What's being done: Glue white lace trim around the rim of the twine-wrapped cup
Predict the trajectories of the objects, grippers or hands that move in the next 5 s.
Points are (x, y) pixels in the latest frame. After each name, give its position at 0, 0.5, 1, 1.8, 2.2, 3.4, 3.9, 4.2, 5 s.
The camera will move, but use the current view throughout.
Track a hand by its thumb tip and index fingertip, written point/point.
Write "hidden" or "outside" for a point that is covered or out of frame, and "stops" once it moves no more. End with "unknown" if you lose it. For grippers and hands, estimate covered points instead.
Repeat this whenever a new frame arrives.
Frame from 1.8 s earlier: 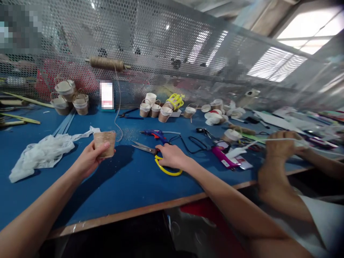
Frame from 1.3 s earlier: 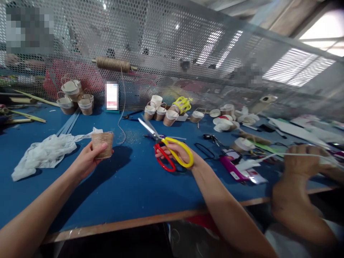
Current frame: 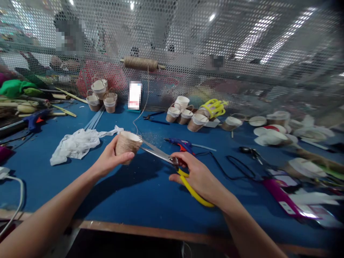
twine-wrapped paper cup: (128, 145) (132, 156) (133, 158) (134, 161) (136, 162) (141, 158) (141, 163) (139, 158) (137, 150)
red and yellow scissors: (176, 165) (168, 161) (167, 161) (167, 160) (167, 161) (161, 172) stops
left hand: (135, 153)/(131, 139) (138, 157)/(139, 148) (140, 160)/(141, 153) (143, 161)/(141, 152) (144, 161)/(142, 153) (147, 173)/(143, 150) (151, 178)/(146, 155) (142, 158)/(142, 151) (143, 152)/(140, 141)
right hand: (169, 174)/(171, 160) (159, 173)/(163, 157) (157, 175)/(163, 158) (158, 172)/(165, 156) (158, 170)/(165, 158) (160, 163)/(158, 156) (153, 163)/(154, 170) (182, 148)/(183, 148) (170, 156)/(167, 161)

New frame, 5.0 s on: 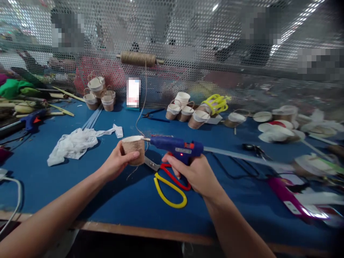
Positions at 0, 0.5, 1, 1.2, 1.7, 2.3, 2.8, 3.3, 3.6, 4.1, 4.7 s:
twine-wrapped paper cup: (134, 150) (134, 150) (133, 150) (133, 150) (133, 150) (133, 150) (133, 150) (133, 148) (133, 150) (138, 156) (120, 141)
blue hot glue gun: (178, 148) (173, 156) (173, 157) (175, 156) (174, 158) (175, 158) (174, 159) (187, 137) (179, 141) (177, 145) (177, 145)
left hand: (140, 151)/(137, 140) (139, 154)/(136, 141) (139, 154)/(136, 141) (140, 154)/(135, 141) (139, 155)/(135, 141) (139, 155)/(135, 141) (139, 155)/(135, 141) (139, 158)/(134, 140) (140, 163)/(133, 139) (144, 171)/(139, 146) (124, 145)/(123, 133)
right hand: (168, 156)/(164, 161) (162, 164)/(160, 165) (164, 167)/(159, 167) (165, 166)/(160, 165) (163, 166)/(159, 163) (164, 165)/(160, 164) (164, 168)/(160, 166) (180, 140)/(182, 146) (178, 140)/(182, 148) (156, 151)/(157, 137) (156, 168)/(158, 157)

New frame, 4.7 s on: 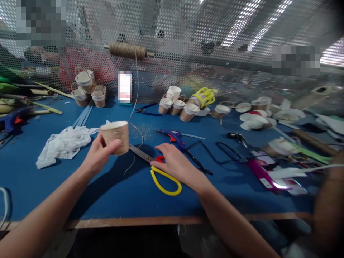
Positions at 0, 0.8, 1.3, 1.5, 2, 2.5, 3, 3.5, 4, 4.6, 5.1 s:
twine-wrapped paper cup: (116, 137) (114, 134) (117, 137) (119, 137) (122, 141) (135, 123) (130, 128) stops
red and yellow scissors: (153, 162) (158, 168) (158, 168) (155, 164) (173, 163) (173, 153) (172, 171) stops
blue hot glue gun: (174, 136) (174, 135) (171, 127) stops
white lace strip: (92, 131) (92, 131) (92, 131) (92, 131) (92, 131) (92, 131) (92, 131) (102, 136) (120, 155) (125, 150) (131, 150)
left hand: (121, 140)/(118, 129) (123, 141)/(112, 128) (126, 144)/(114, 129) (125, 141)/(119, 130) (125, 139)/(122, 134) (139, 131)/(132, 116) (130, 139)/(127, 122) (113, 131)/(115, 133) (116, 148)/(116, 151) (112, 137)/(110, 142) (138, 146)/(132, 152)
right hand: (152, 160)/(154, 151) (179, 144)/(183, 144) (171, 137)/(175, 133) (154, 169)/(156, 162) (169, 160)/(171, 159) (167, 151)/(169, 150) (156, 153)/(158, 152) (143, 160)/(142, 160) (144, 150)/(146, 158) (156, 145)/(159, 156) (146, 136)/(146, 143)

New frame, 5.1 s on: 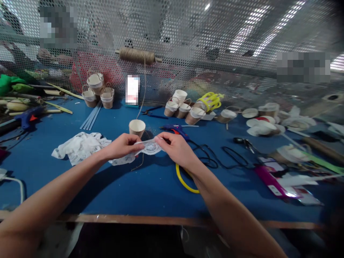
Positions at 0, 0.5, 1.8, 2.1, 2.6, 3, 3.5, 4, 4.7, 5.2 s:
twine-wrapped paper cup: (137, 129) (137, 128) (151, 174) (152, 178) (150, 182) (146, 185) (146, 158) (156, 155) (156, 166) (152, 169)
white lace strip: (145, 148) (133, 140) (152, 175) (152, 178) (153, 181) (147, 183) (144, 156) (147, 158) (148, 172) (149, 175)
left hand: (147, 147)/(140, 152) (124, 136)/(124, 139) (139, 166)/(145, 155) (138, 163)/(140, 158) (139, 162)/(135, 160) (136, 165)/(149, 158) (137, 147)/(138, 143) (140, 157)/(136, 155) (140, 169)/(132, 166) (140, 171)/(143, 156)
right hand: (155, 138)/(154, 144) (144, 133)/(141, 128) (164, 169)/(162, 171) (165, 171)/(163, 173) (164, 174)/(164, 176) (160, 172)/(157, 170) (149, 164)/(158, 143) (157, 159)/(159, 142) (168, 171)/(152, 150) (166, 169)/(150, 153)

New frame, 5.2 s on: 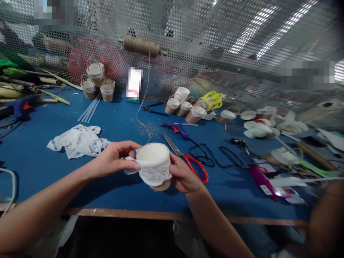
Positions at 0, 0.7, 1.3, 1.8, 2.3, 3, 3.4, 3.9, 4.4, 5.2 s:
twine-wrapped paper cup: (155, 166) (153, 155) (154, 158) (151, 160) (145, 155) (151, 150) stops
white lace strip: (152, 172) (146, 159) (147, 161) (145, 159) (143, 159) (142, 162) (140, 163) (138, 162) (135, 160) (144, 156)
left hand: (141, 167)/(144, 152) (140, 155)/(134, 158) (140, 153)/(130, 168) (139, 154)/(138, 146) (139, 156)/(136, 158) (144, 159)/(136, 161) (141, 155)/(135, 157) (142, 155)/(137, 156) (138, 150)/(133, 153) (144, 157)/(138, 156)
right hand: (168, 167)/(151, 149) (156, 159)/(152, 145) (164, 157)/(149, 150) (158, 151)/(142, 152) (150, 161)/(145, 146) (148, 158)/(153, 144) (148, 156)/(153, 143) (146, 157)/(152, 143) (144, 159)/(151, 145) (145, 158)/(156, 140)

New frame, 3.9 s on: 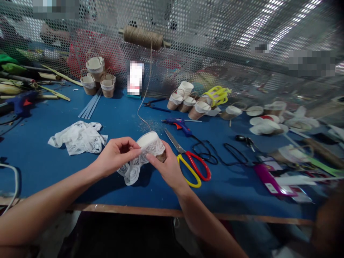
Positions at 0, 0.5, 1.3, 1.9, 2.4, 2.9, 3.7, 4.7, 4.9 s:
twine-wrapped paper cup: (152, 148) (151, 149) (154, 149) (151, 153) (156, 102) (138, 112) (125, 110) stops
white lace strip: (139, 159) (136, 156) (145, 153) (129, 152) (127, 130) (106, 134) (114, 155) (136, 163) (136, 163)
left hand: (143, 152)/(138, 153) (139, 146)/(133, 149) (145, 154)/(139, 153) (133, 140)/(131, 143) (118, 123)/(116, 127) (103, 125)/(106, 126) (122, 135)/(120, 137) (145, 154)/(145, 145) (143, 149)/(144, 144)
right hand: (147, 154)/(154, 140) (145, 156)/(153, 142) (146, 154)/(158, 136) (150, 164)/(150, 136) (165, 104)/(158, 104) (135, 119)/(141, 112) (132, 116)/(137, 116) (155, 146)/(154, 141) (152, 148)/(152, 142)

